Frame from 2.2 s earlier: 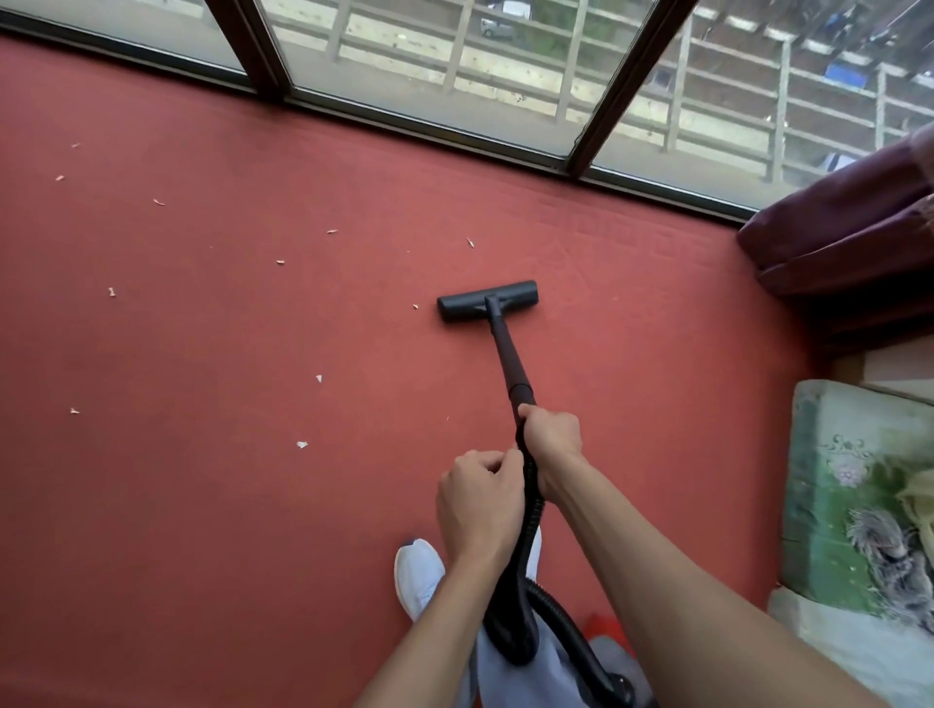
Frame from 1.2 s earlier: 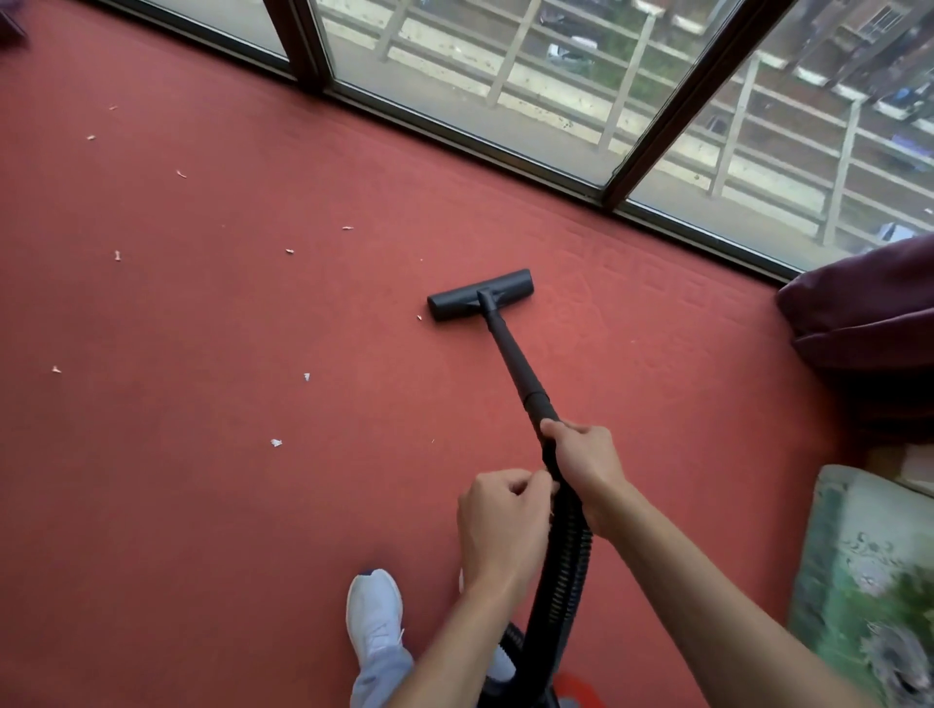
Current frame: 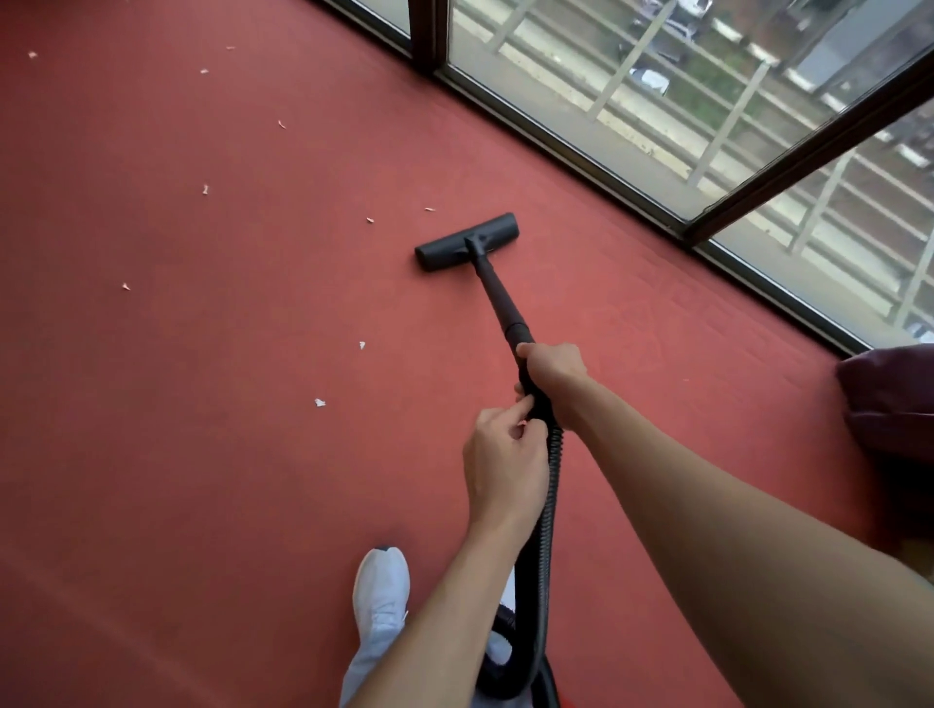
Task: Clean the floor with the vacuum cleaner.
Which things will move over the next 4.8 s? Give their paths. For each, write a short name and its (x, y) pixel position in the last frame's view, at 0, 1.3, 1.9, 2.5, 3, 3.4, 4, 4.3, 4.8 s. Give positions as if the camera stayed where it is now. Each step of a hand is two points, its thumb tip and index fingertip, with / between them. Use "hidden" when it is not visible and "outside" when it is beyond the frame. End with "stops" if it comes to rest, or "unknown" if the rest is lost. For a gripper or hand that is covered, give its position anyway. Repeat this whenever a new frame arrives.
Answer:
black vacuum wand with floor nozzle: (505, 309) (592, 694) (492, 633) (450, 659) (258, 651) (213, 578) (295, 627) (248, 573) (227, 435)
left hand: (530, 417)/(555, 401) outside outside outside outside outside outside outside (200, 571)/(220, 524)
right hand: (521, 352)/(523, 368) outside (525, 639)/(531, 665) (488, 689)/outside (320, 677)/(335, 693) (272, 597)/(295, 602) (349, 690)/outside (295, 608)/(314, 621) (267, 455)/(293, 455)

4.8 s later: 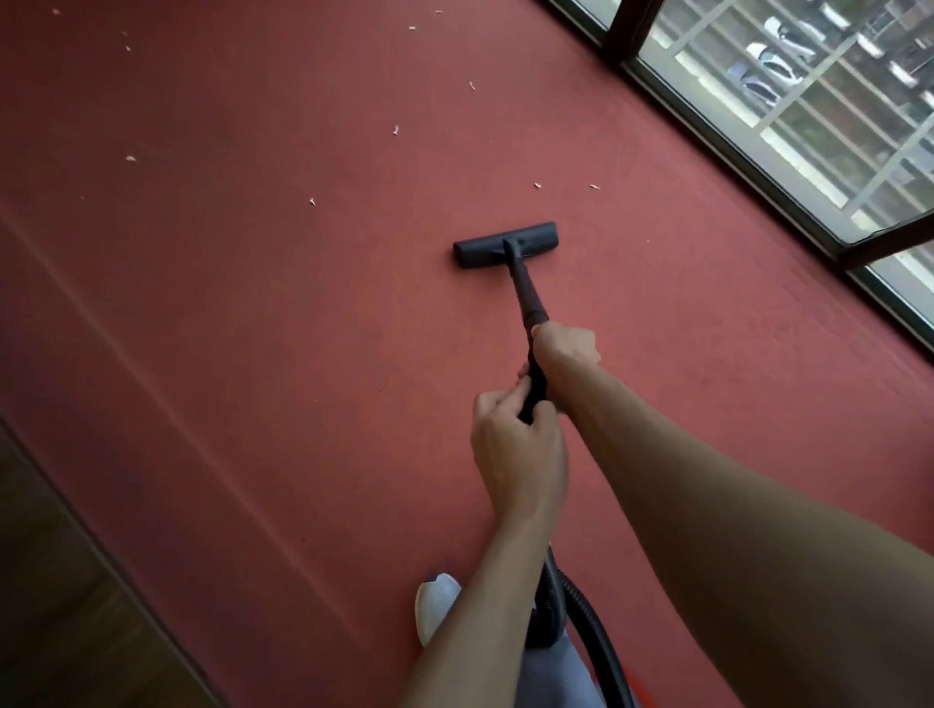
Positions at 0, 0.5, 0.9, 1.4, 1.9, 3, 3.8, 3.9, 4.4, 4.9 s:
black vacuum wand with floor nozzle: (528, 299) (589, 238) (595, 189) (587, 125) (679, 155) (700, 173) (706, 197) (705, 211) (609, 258) (365, 227)
left hand: (532, 396)/(541, 364) (597, 314)/(610, 294) (607, 253)/(623, 244) (593, 185)/(614, 183) (685, 226)/(713, 222) (698, 242)/(714, 259) (729, 256)/(750, 260) (721, 267)/(739, 273) (662, 359)/(697, 339) (389, 371)/(411, 325)
right hand: (534, 334)/(532, 348) (588, 286)/(587, 306) (593, 239)/(590, 262) (588, 179)/(582, 203) (676, 225)/(669, 238) (697, 239)/(689, 257) (705, 258)/(704, 275) (702, 265)/(701, 283) (625, 320)/(625, 342) (414, 287)/(418, 307)

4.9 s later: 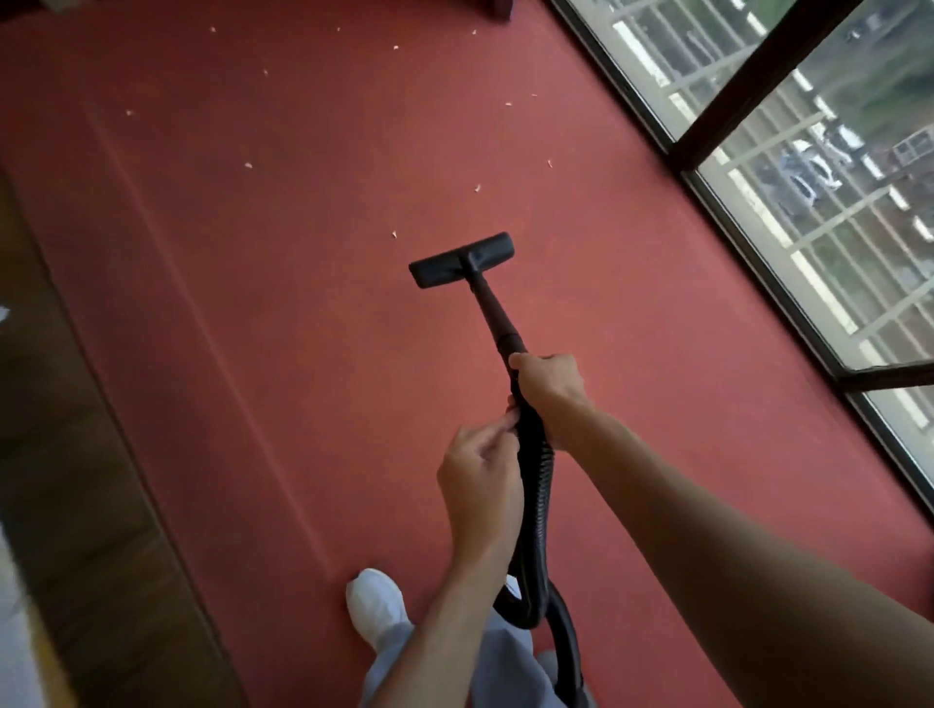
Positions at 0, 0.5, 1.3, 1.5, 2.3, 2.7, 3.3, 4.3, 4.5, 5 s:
black vacuum wand with floor nozzle: (498, 321) (339, 306) (334, 168) (337, 186) (293, 139) (325, 103) (428, 150) (459, 78) (474, 97) (508, 108)
left hand: (507, 434)/(529, 406) (335, 404)/(351, 374) (316, 219)/(330, 196) (319, 232)/(337, 212) (270, 183)/(286, 165) (311, 149)/(326, 133) (383, 175)/(408, 165) (419, 99)/(438, 96) (434, 110)/(454, 117) (475, 110)/(496, 134)
right hand: (514, 364)/(512, 378) (374, 345)/(380, 358) (361, 210)/(367, 227) (366, 229)/(369, 246) (321, 186)/(328, 201) (347, 151)/(350, 168) (432, 219)/(421, 231) (456, 115)/(455, 140) (470, 140)/(464, 150) (507, 160)/(501, 164)

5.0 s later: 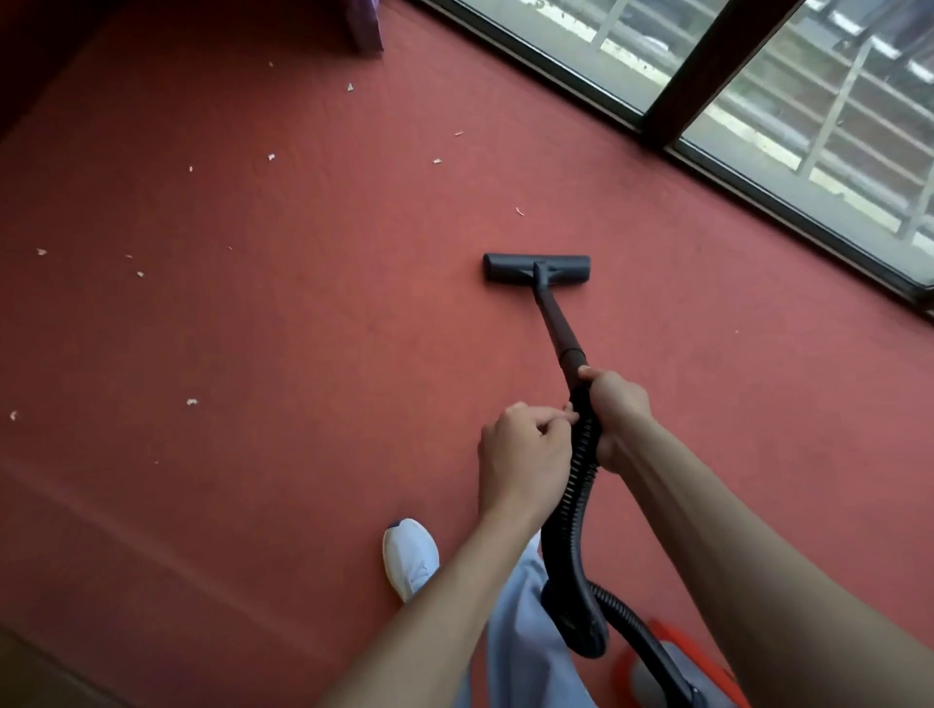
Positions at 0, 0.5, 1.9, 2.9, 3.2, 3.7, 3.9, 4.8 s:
black vacuum wand with floor nozzle: (562, 336) (591, 259) outside outside outside outside outside outside
left hand: (561, 419)/(588, 412) (608, 349)/(628, 332) outside outside outside outside outside outside
right hand: (576, 379)/(575, 395) (599, 301)/(600, 316) outside (908, 610)/(914, 617) (916, 571)/(893, 561) (882, 540)/(862, 528) (863, 539)/(844, 525) outside

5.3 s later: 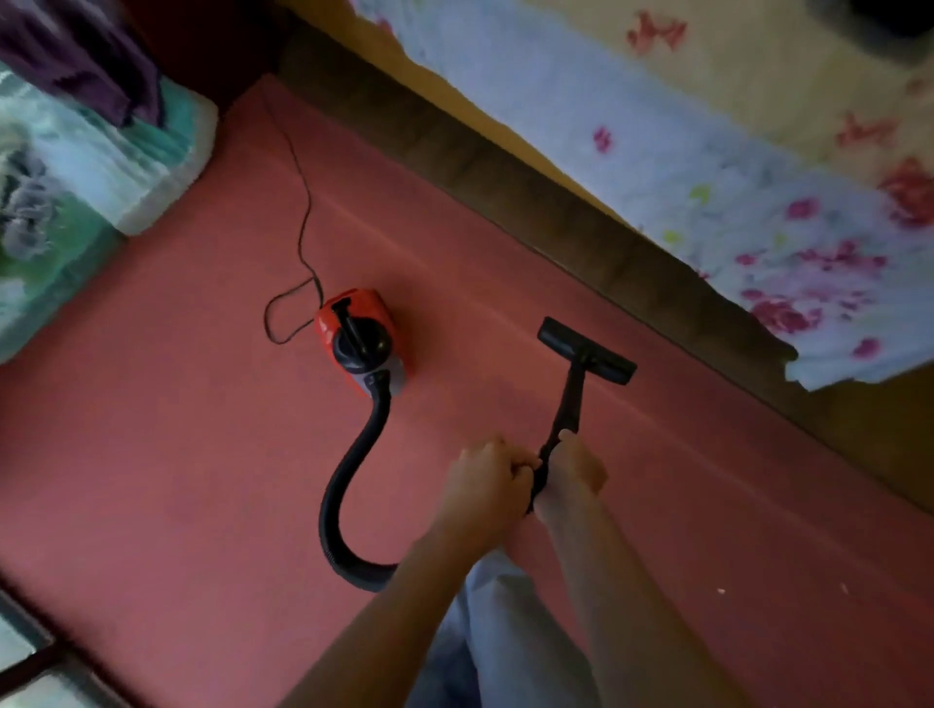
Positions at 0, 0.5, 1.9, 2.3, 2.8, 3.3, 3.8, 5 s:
black vacuum wand with floor nozzle: (569, 406) (717, 546) outside outside (858, 677) (850, 664) (907, 694) outside
red and black vacuum canister: (362, 339) (362, 339) (638, 564) (650, 557) (662, 520) stops
left hand: (526, 455)/(542, 461) (653, 565)/(662, 579) outside outside (817, 699)/outside (834, 681)/(810, 689) (874, 707)/outside outside
right hand: (550, 437)/(542, 444) (671, 556)/(662, 559) outside outside (804, 667)/(797, 670) (799, 659)/(789, 659) (850, 683)/(844, 684) outside/(922, 700)

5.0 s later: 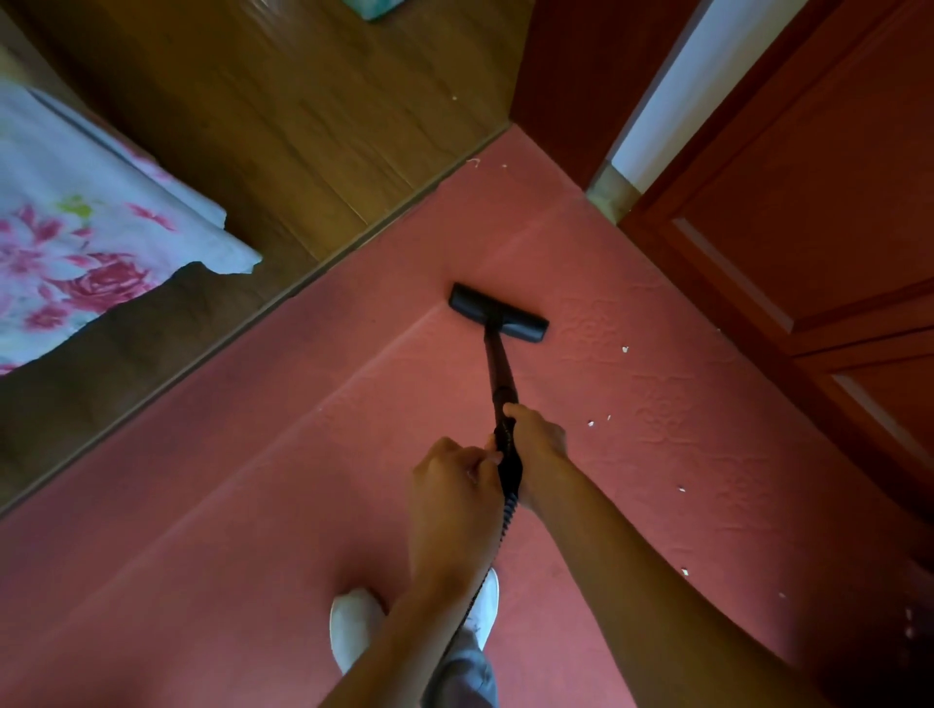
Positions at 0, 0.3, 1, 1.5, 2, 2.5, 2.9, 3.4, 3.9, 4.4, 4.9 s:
black vacuum wand with floor nozzle: (501, 374) (497, 357) (452, 332) (279, 329) (291, 275) (365, 221) (426, 161) (472, 121) (463, 132) (488, 124) (514, 159)
left hand: (484, 450)/(494, 485) (492, 430)/(502, 436) (441, 414)/(457, 420) (235, 402)/(243, 438) (236, 356)/(267, 361) (333, 291)/(350, 311) (398, 207)/(415, 217) (449, 153)/(461, 163) (431, 156)/(443, 177) (462, 148)/(473, 162) (477, 178)/(473, 205)
right hand: (501, 411)/(496, 424) (499, 387)/(495, 398) (463, 367)/(458, 383) (304, 377)/(306, 389) (310, 317)/(314, 331) (377, 275)/(370, 283) (430, 213)/(425, 220) (472, 165)/(462, 174) (459, 175)/(451, 178) (483, 164)/(469, 178) (502, 201)/(493, 205)

